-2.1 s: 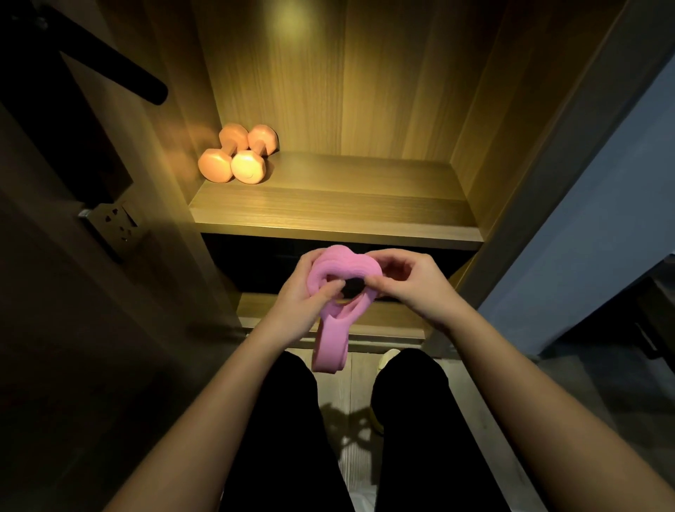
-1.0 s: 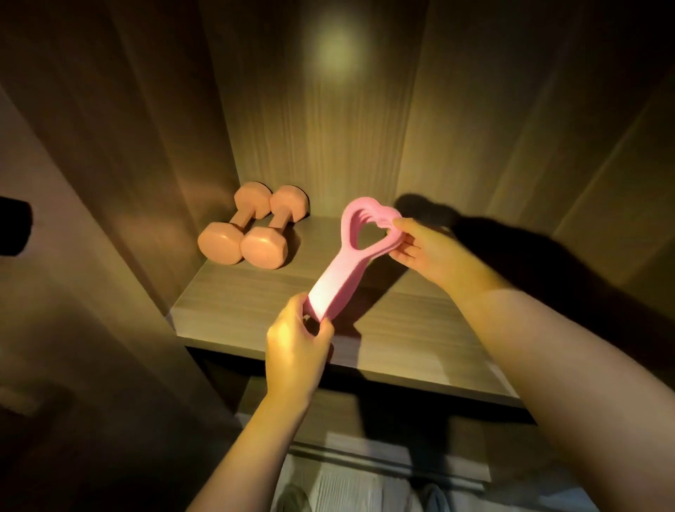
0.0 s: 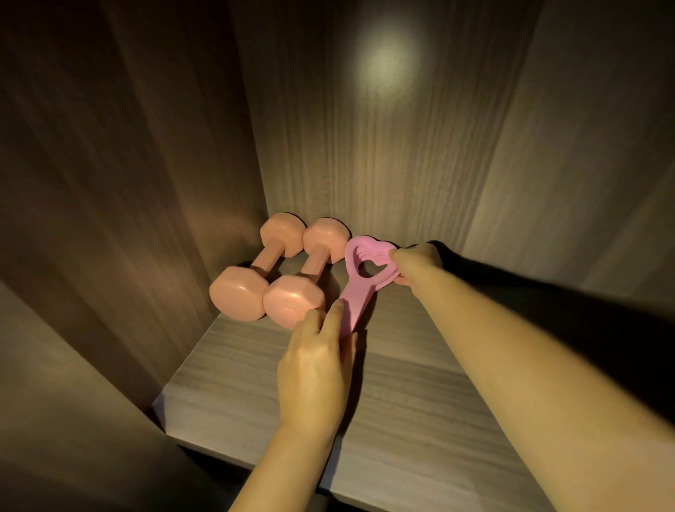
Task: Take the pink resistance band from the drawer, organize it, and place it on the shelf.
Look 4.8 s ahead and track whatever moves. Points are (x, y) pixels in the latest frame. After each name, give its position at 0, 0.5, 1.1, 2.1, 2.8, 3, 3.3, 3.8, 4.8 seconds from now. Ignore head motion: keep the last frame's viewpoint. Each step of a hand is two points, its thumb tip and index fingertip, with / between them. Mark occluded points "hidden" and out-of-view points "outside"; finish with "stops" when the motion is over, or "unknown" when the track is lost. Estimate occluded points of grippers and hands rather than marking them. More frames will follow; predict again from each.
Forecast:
left hand: (350, 341)/(340, 306) (337, 331)/(352, 301) (355, 360)/(346, 305) unknown
right hand: (391, 261)/(397, 260) (397, 259)/(390, 267) (418, 306)/(423, 266) outside unknown

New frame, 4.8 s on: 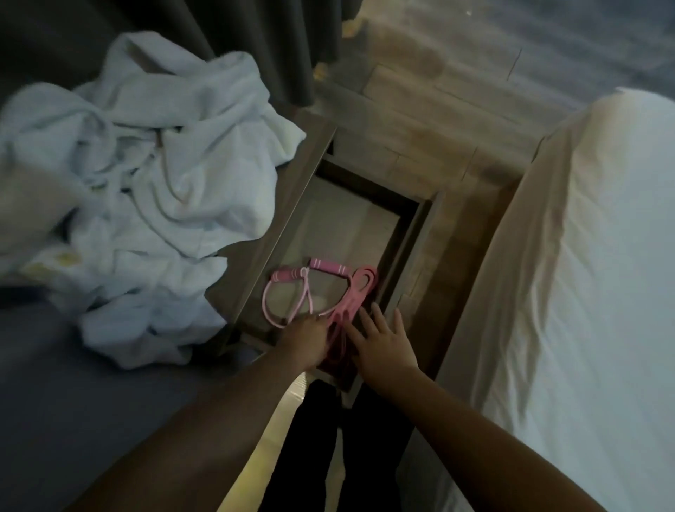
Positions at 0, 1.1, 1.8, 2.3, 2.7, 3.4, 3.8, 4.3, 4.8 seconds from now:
folded flat pink loop band with label: (351, 302) (343, 314) (348, 319) (353, 307) (421, 309) (346, 277) (305, 257) (288, 244) (306, 252)
pink figure-eight resistance band with handles: (304, 298) (296, 291) (286, 290) (289, 288) (292, 320) (246, 322) (215, 295) (208, 291) (200, 297)
wooden nightstand drawer: (337, 269) (337, 269) (337, 269) (337, 269) (337, 269) (315, 249) (290, 236) (293, 229) (296, 226)
left hand: (328, 333)/(325, 325) (306, 289)/(301, 295) (293, 286)/(296, 292) (295, 280)/(300, 292) (302, 309)/(300, 334) (248, 316)/(252, 339) (213, 295)/(220, 317) (206, 286)/(212, 309) (200, 293)/(207, 314)
right hand: (346, 354)/(343, 311) (349, 334)/(330, 306) (352, 309)/(334, 292) (367, 309)/(356, 299) (421, 317)/(411, 313) (345, 284)/(339, 282) (303, 264)/(299, 258) (284, 252)/(280, 245) (302, 262)/(297, 254)

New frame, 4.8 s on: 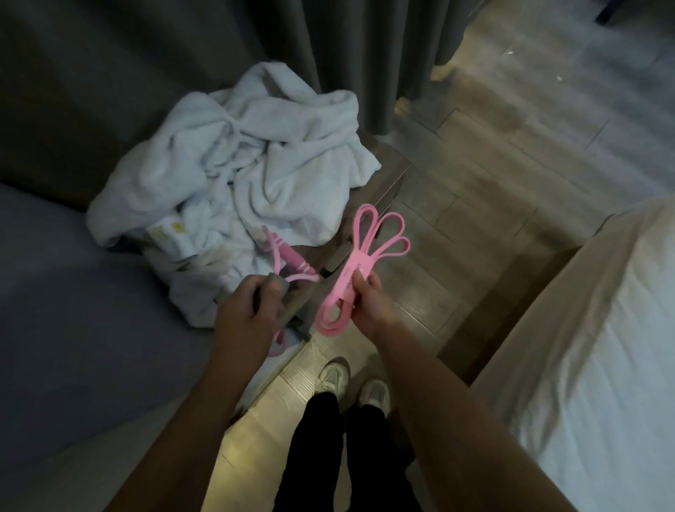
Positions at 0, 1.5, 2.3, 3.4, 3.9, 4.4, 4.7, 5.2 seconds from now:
folded flat pink loop band with label: (356, 268) outside outside outside outside outside outside outside
pink figure-eight resistance band with handles: (276, 283) outside outside outside outside outside outside outside
left hand: (279, 280)/(280, 298) outside outside outside outside outside outside outside
right hand: (353, 276)/(350, 268) outside outside outside outside outside outside outside

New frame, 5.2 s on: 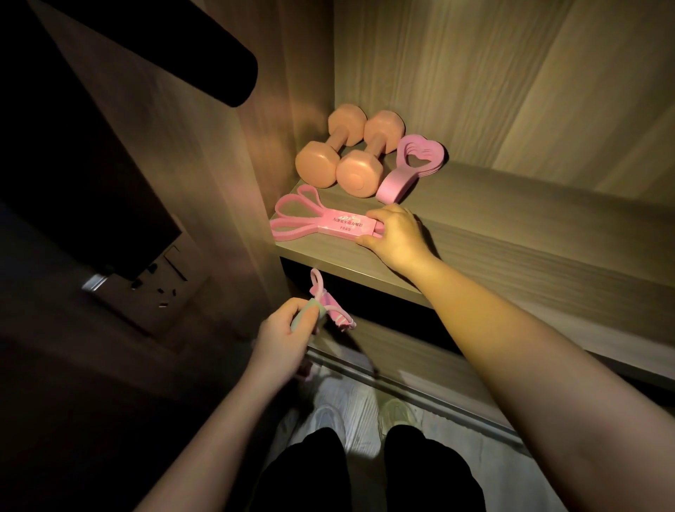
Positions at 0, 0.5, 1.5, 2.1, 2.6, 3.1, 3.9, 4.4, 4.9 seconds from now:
pink figure-eight resistance band with handles: (312, 310) (302, 311) (323, 326) (386, 427) (423, 415) (445, 412) (444, 406) (410, 508) (415, 435)
left hand: (319, 305)/(319, 323) (304, 305)/(308, 325) (329, 324)/(334, 339) (342, 491)/(329, 460) (261, 386)/(266, 390) (235, 366)/(303, 371) (293, 399)/(292, 403) (336, 410)/(347, 425) (302, 407)/(300, 380)
right hand: (359, 240)/(365, 217) (357, 234)/(365, 216) (381, 276)/(380, 253) (499, 371)/(509, 379) (549, 388)/(562, 397) (562, 398)/(567, 406) (579, 409)/(592, 418) (498, 439)/(496, 439) (540, 431)/(531, 408)

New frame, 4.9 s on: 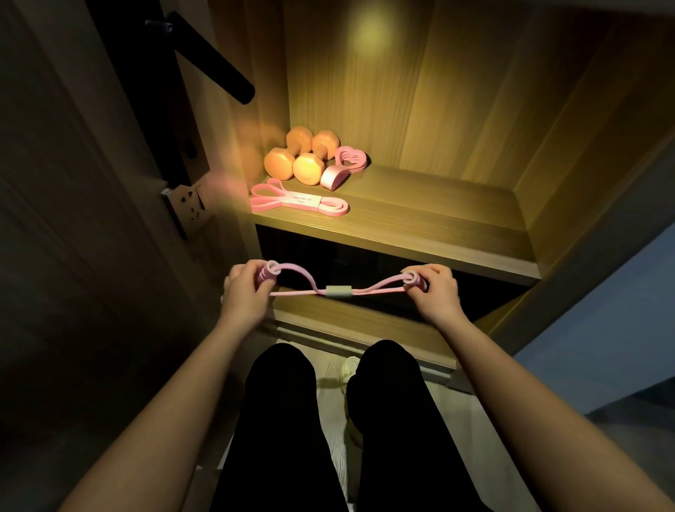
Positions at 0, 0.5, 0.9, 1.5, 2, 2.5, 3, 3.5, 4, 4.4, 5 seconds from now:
pink figure-eight resistance band with handles: (339, 291) (335, 315) (330, 300) (346, 306) (339, 273) (354, 269) (318, 200) (295, 193) (299, 194) (292, 192) (282, 191)
left hand: (273, 276)/(271, 266) (280, 283)/(291, 287) (296, 290)/(284, 275) (338, 311)/(339, 302) (319, 310)/(310, 284) (317, 269)/(319, 253) (294, 186)/(288, 182) (271, 168)/(267, 161) (277, 170)/(279, 156) (268, 172)/(261, 160) (264, 178)/(262, 170)
right hand: (406, 284)/(400, 272) (393, 289)/(381, 283) (373, 311)/(377, 291) (340, 303)/(342, 302) (363, 257)/(345, 261) (381, 264)/(377, 263) (337, 199)/(339, 203) (309, 189)/(319, 185) (317, 193)/(321, 180) (313, 195)/(311, 184) (301, 195)/(299, 183)

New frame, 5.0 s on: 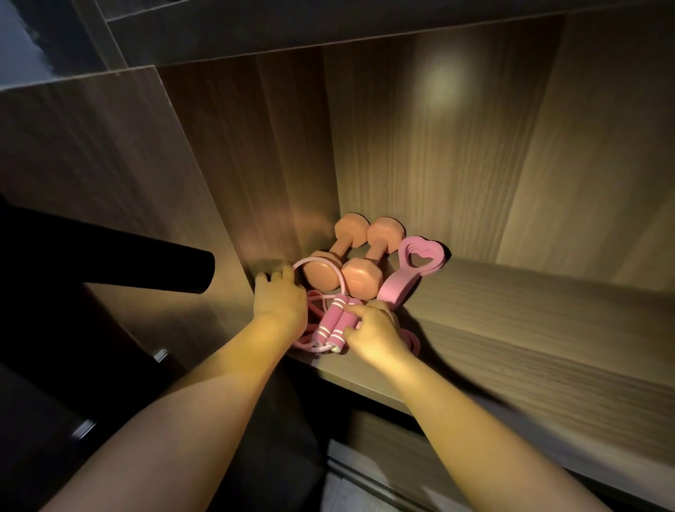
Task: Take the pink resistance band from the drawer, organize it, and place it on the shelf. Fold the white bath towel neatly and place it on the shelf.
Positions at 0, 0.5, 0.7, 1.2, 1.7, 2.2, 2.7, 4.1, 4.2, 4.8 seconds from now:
pink figure-eight resistance band with handles: (325, 306) (314, 300) (316, 298) (314, 296) (318, 303) (318, 303) (318, 303) hidden hidden hidden
left hand: (296, 303)/(295, 287) (351, 335)/(350, 297) (334, 330)/(345, 294) (349, 366)/(342, 312) outside outside/(416, 479) unknown
right hand: (347, 326)/(345, 304) (377, 347)/(372, 315) (388, 347)/(373, 317) (394, 365)/(392, 320) outside outside outside unknown

